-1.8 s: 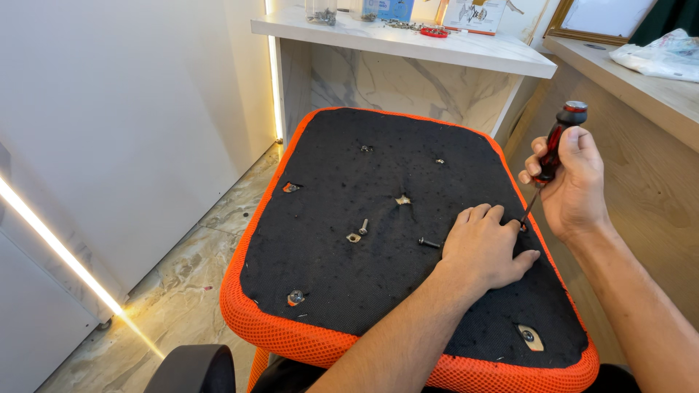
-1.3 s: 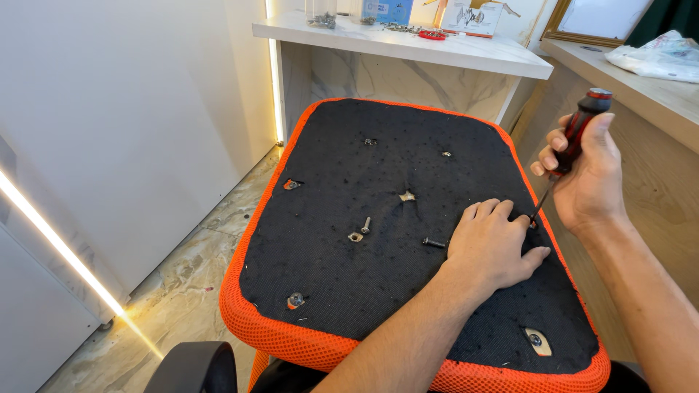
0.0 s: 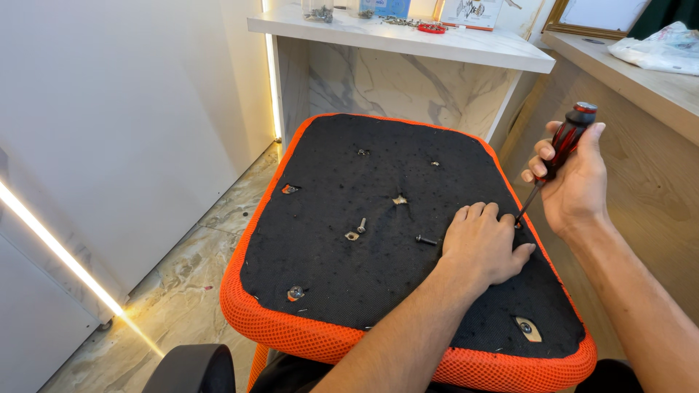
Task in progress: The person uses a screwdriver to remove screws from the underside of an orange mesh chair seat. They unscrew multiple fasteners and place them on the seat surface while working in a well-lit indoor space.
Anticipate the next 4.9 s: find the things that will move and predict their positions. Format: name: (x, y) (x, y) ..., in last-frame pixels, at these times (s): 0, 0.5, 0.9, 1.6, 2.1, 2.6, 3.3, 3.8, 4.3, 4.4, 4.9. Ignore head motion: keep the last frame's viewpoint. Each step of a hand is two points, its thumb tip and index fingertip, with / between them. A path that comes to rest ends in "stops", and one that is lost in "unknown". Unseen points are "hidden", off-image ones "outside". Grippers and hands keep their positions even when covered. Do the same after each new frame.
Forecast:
left hand: (531, 251)/(505, 228) (528, 244)/(503, 213) (522, 242)/(488, 208) (520, 242)/(490, 215) stops
right hand: (608, 120)/(552, 128) (603, 126)/(564, 139) (602, 124)/(549, 136) (599, 120)/(543, 138) (608, 125)/(553, 134) (589, 128)/(550, 135) (591, 123)/(552, 138) (602, 123)/(546, 135) (579, 128)/(551, 140) (588, 124)/(540, 137) (603, 121)/(547, 135)

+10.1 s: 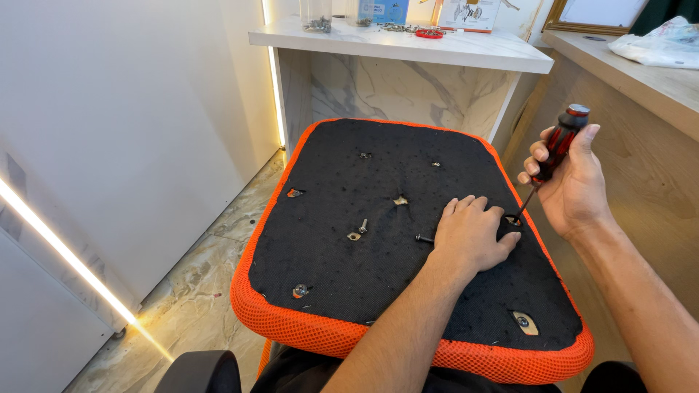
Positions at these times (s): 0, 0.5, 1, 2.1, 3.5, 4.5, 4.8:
right hand: (601, 124)/(546, 139) (606, 122)/(549, 137) (583, 127)/(556, 135) (594, 124)/(555, 133) (603, 125)/(553, 138) stops

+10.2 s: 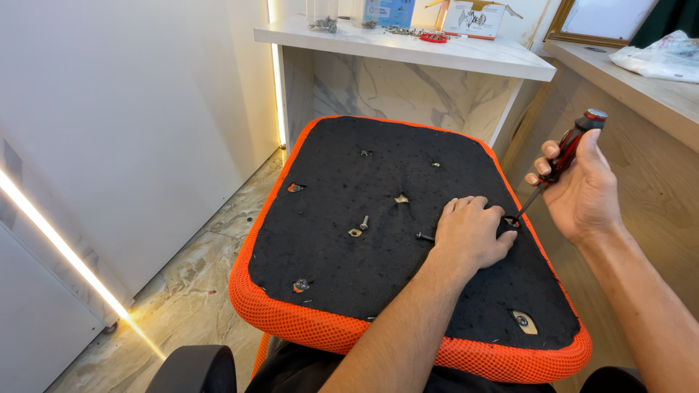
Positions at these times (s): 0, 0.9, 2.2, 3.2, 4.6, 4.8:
left hand: (513, 237)/(497, 218) (510, 236)/(489, 206) (507, 230)/(505, 217) (510, 231)/(493, 211) (510, 234)/(487, 217) (510, 233)/(486, 216)
right hand: (605, 130)/(571, 142) (598, 129)/(548, 143) (617, 135)/(566, 142) (621, 130)/(570, 143) (627, 132)/(571, 142) (621, 126)/(561, 147)

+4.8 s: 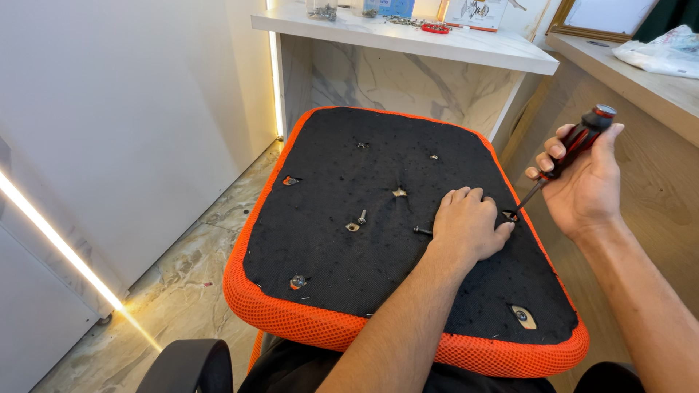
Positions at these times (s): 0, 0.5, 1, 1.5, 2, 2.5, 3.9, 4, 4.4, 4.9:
right hand: (628, 120)/(565, 142) (628, 122)/(573, 135) (630, 122)/(564, 143) (625, 122)/(574, 137) (626, 125)/(566, 136) (610, 128)/(565, 136) (626, 129)/(568, 142) (627, 129)/(569, 146) (631, 134)/(571, 141) (624, 129)/(567, 141)

